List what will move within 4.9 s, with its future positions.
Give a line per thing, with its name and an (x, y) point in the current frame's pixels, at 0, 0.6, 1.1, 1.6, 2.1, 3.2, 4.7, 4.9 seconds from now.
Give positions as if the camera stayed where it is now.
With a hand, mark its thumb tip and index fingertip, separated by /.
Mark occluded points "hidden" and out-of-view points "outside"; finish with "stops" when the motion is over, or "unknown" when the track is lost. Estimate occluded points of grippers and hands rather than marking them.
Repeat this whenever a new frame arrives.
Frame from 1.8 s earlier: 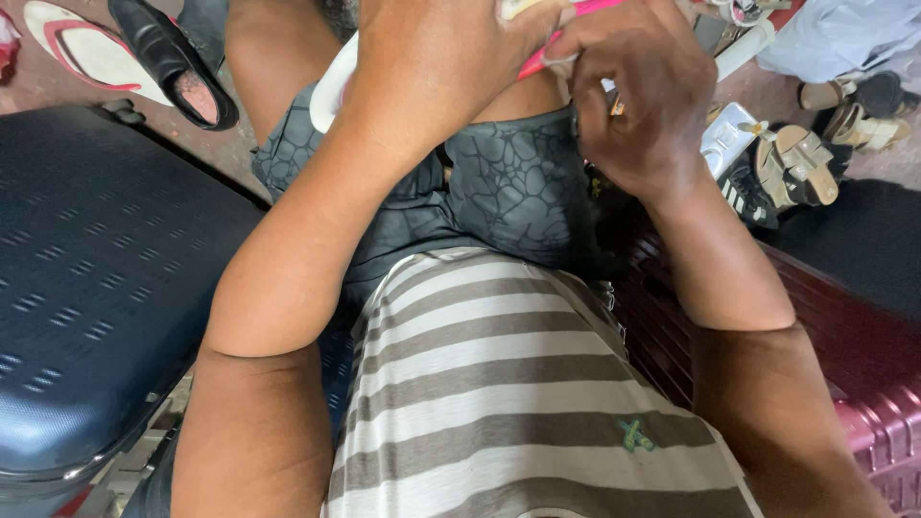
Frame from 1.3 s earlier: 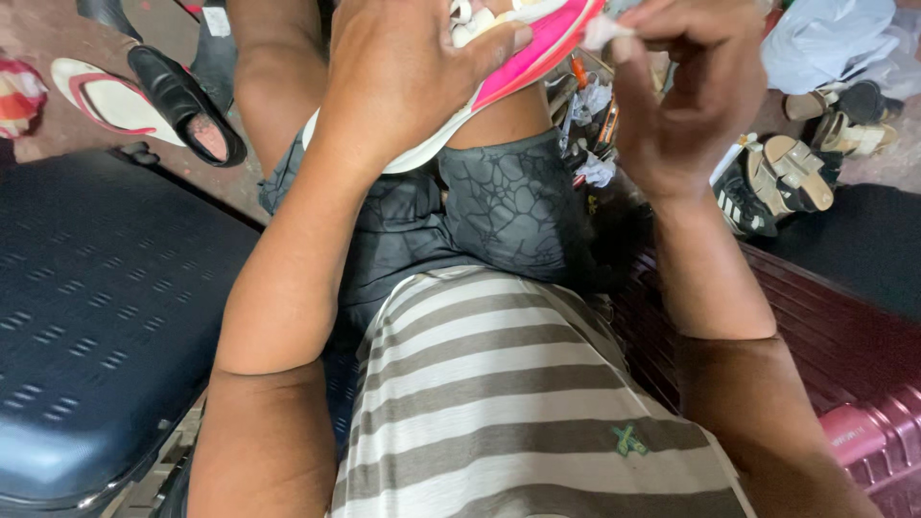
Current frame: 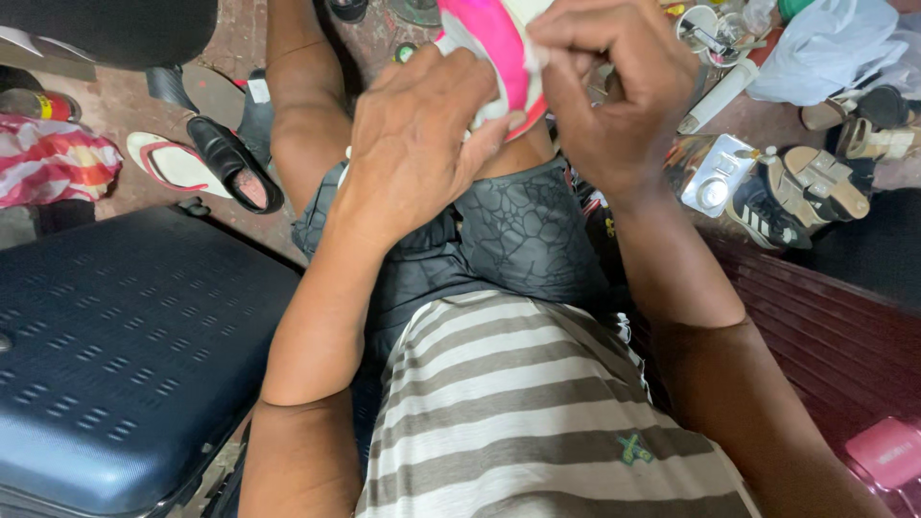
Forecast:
white and pink sneaker with black swoosh and loose sole: (482, 58) (478, 104) (458, 102) (434, 114) (442, 115) (445, 114) (414, 143) (415, 144)
small white cotton wad: (535, 52) (531, 124) (517, 130) (502, 82) (499, 108) (483, 151) (450, 199) (469, 180)
left hand: (506, 129)/(490, 90) (518, 157)/(472, 101) (508, 159)/(475, 116) (524, 178)/(475, 151) (530, 181)/(470, 156) (498, 173)/(459, 87) (498, 210)/(481, 177) (507, 212)/(471, 175)
right hand: (552, 32)/(547, 31) (530, 126)/(528, 109) (523, 119)/(521, 108) (534, 98)/(518, 95) (528, 108)/(517, 101) (513, 159)/(494, 141) (475, 179)/(450, 170) (498, 171)/(470, 164)

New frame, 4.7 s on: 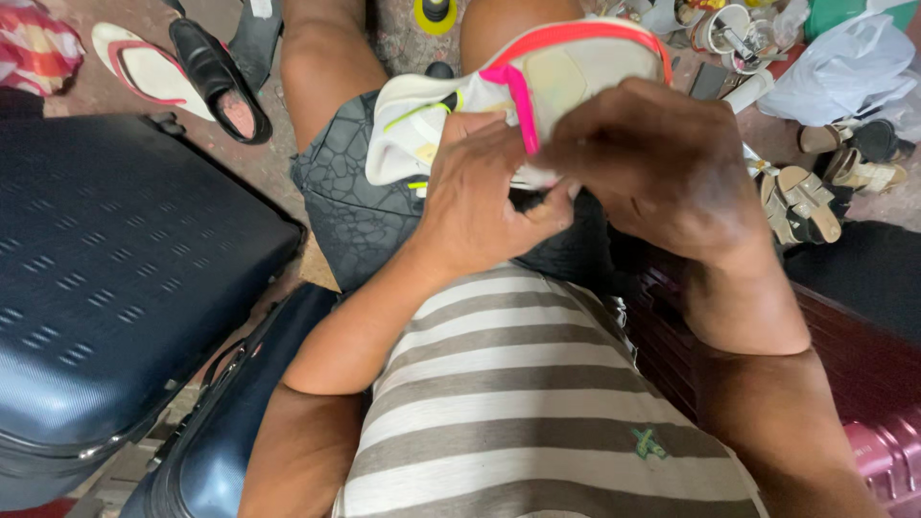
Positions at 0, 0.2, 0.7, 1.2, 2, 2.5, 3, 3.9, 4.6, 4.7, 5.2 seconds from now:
white and pink sneaker with black swoosh and loose sole: (497, 108) (499, 109) (515, 111) (515, 110) (501, 113) (500, 129) (485, 125) (476, 118) (490, 116) stops
small white cotton wad: (535, 176) (558, 159) (592, 114) (592, 170) (612, 125) (599, 142) (577, 179) (568, 157) (561, 135) (562, 139) (570, 166)
left hand: (570, 197)/(560, 158) (580, 200)/(552, 153) (549, 171)/(530, 73) (544, 168)/(544, 91) (501, 168)/(452, 127) (502, 161)/(475, 140) (483, 150)/(475, 135) (507, 151)/(486, 122) (528, 153)/(503, 122) (528, 154)/(506, 128) (522, 143)/(505, 113)
right hand: (564, 159)/(547, 145) (589, 154)/(568, 142) (621, 119)/(612, 98) (612, 162)/(604, 148) (623, 124)/(632, 110) (605, 140)/(616, 125) (593, 179)/(592, 167) (579, 154)/(580, 144) (580, 136)/(570, 126) (572, 137)/(567, 123) (582, 172)/(577, 155)

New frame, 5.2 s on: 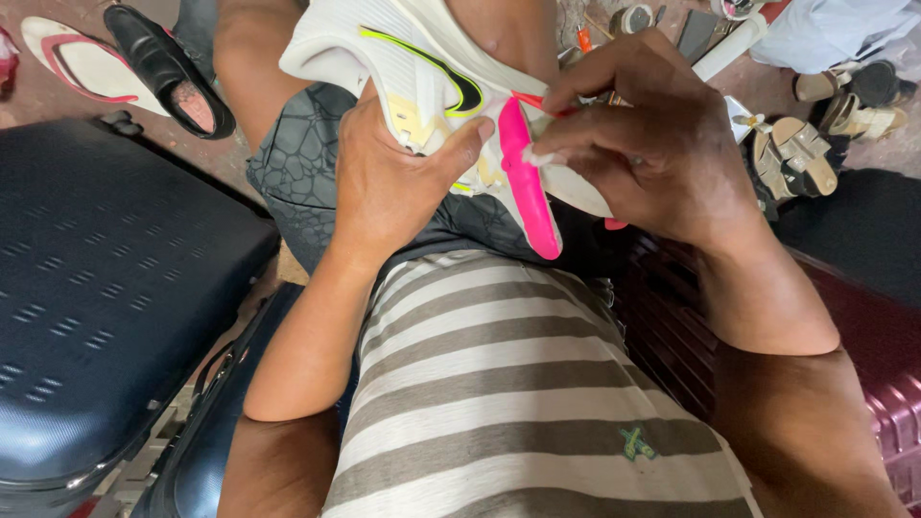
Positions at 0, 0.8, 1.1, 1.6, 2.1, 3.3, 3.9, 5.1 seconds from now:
white and pink sneaker with black swoosh and loose sole: (446, 98) (462, 93) (442, 90) (439, 97) (462, 102) (457, 94) (444, 48) (409, 53)
small white cotton wad: (538, 155) (561, 286) (534, 169) hidden hidden (564, 210) (558, 144) hidden
left hand: (484, 128)/(462, 94) (478, 112)/(453, 95) (477, 120)/(444, 87) (484, 127)/(455, 86) (490, 124)/(453, 87) (476, 90)/(447, 72) (402, 25)/outside (441, 53)/(414, 39)
right hand: (552, 160)/(544, 145) (578, 272)/(565, 265) (550, 159)/(552, 161) (555, 115)/(540, 108) (561, 117)/(560, 118) (562, 219)/(560, 224) (577, 143)/(576, 163) (505, 43)/(495, 28)

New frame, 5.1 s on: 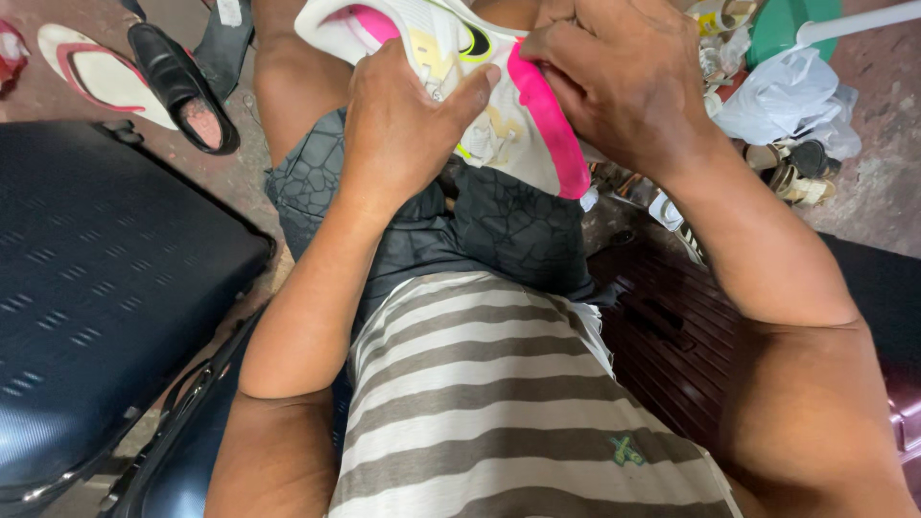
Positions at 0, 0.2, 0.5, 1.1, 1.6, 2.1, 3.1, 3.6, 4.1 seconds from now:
white and pink sneaker with black swoosh and loose sole: (468, 72) (472, 74) (478, 77) (494, 67) (482, 32) (489, 33) (457, 44) outside outside
left hand: (495, 75)/(470, 62) (494, 73)/(474, 56) (505, 79)/(479, 63) (502, 60)/(478, 40) (469, 43)/(447, 23) (472, 32)/(439, 7) (415, 27)/(420, 1) outside outside
right hand: (552, 72)/(547, 57) (568, 90)/(555, 67) (566, 85)/(574, 75) (641, 170)/(633, 150) (570, 131)/(564, 108) (572, 138)/(557, 120) (773, 38)/(783, 16) (690, 33)/(663, 8) outside

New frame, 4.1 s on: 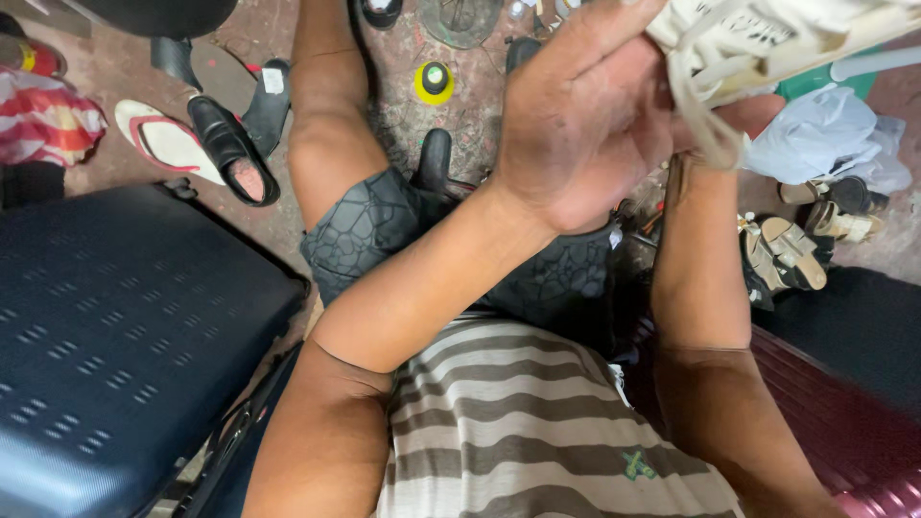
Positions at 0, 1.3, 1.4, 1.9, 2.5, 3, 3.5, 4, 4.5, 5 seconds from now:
white and pink sneaker with black swoosh and loose sole: (777, 43) hidden hidden hidden hidden hidden outside stops
left hand: (630, 16)/(711, 18) (495, 103)/(481, 93) (499, 98)/(485, 86) (497, 107)/(485, 96) (509, 114)/(495, 101) (513, 133)/(505, 119) (525, 118)/(516, 124) (532, 87)/(533, 96) (292, 123)/(299, 142) (317, 195)/(313, 189)
right hand: (714, 56)/(688, 2) outside (628, 5)/(611, 40) (607, 166)/(598, 185) (581, 192)/(578, 207) (619, 174)/(616, 186) (712, 49)/(705, 41) (676, 11)/(683, 11) outside (584, 15)/(594, 22)

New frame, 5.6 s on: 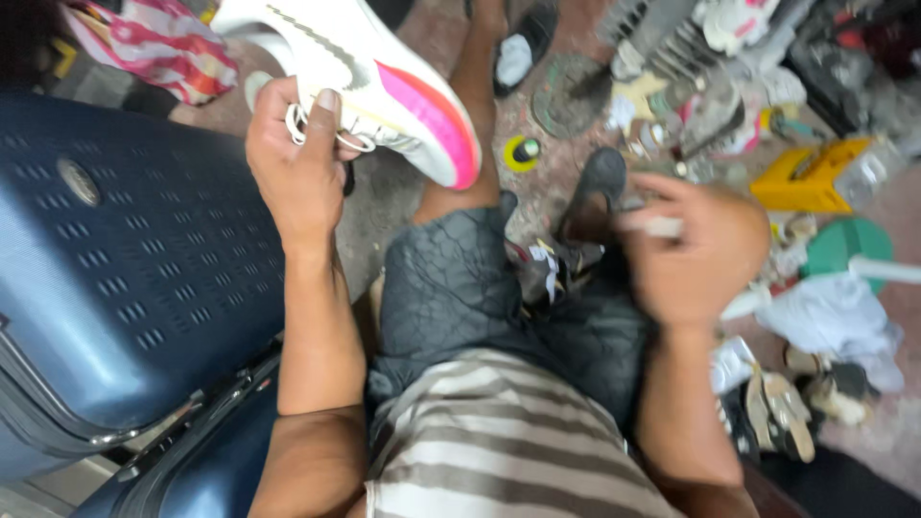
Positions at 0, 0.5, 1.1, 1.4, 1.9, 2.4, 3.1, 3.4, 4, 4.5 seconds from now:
white and pink sneaker with grey swoosh: (360, 79) (465, 229) (453, 260) (456, 252) (461, 219) (445, 229) (436, 233) (531, 205) (588, 227) (577, 210)
small white cotton wad: (659, 226) hidden hidden hidden (519, 299) (503, 301) (653, 271) (861, 286) hidden hidden
left hand: (328, 94)/(331, 94) (408, 230)/(399, 228) (481, 306)/(498, 248) (476, 293)/(456, 287) (456, 250)/(445, 259) (481, 248)/(467, 266) (424, 246)/(417, 265) (515, 240)/(492, 263) (597, 230)/(580, 235) (608, 240)/(584, 243)
right hand: (634, 216)/(640, 186) (536, 262)/(532, 242) (524, 284)/(524, 304) (532, 277)/(519, 276) (496, 291)/(512, 279) (480, 294)/(488, 271) (650, 274)/(647, 257) (871, 298)/(831, 286) (787, 196)/(778, 197) (642, 106)/(663, 92)

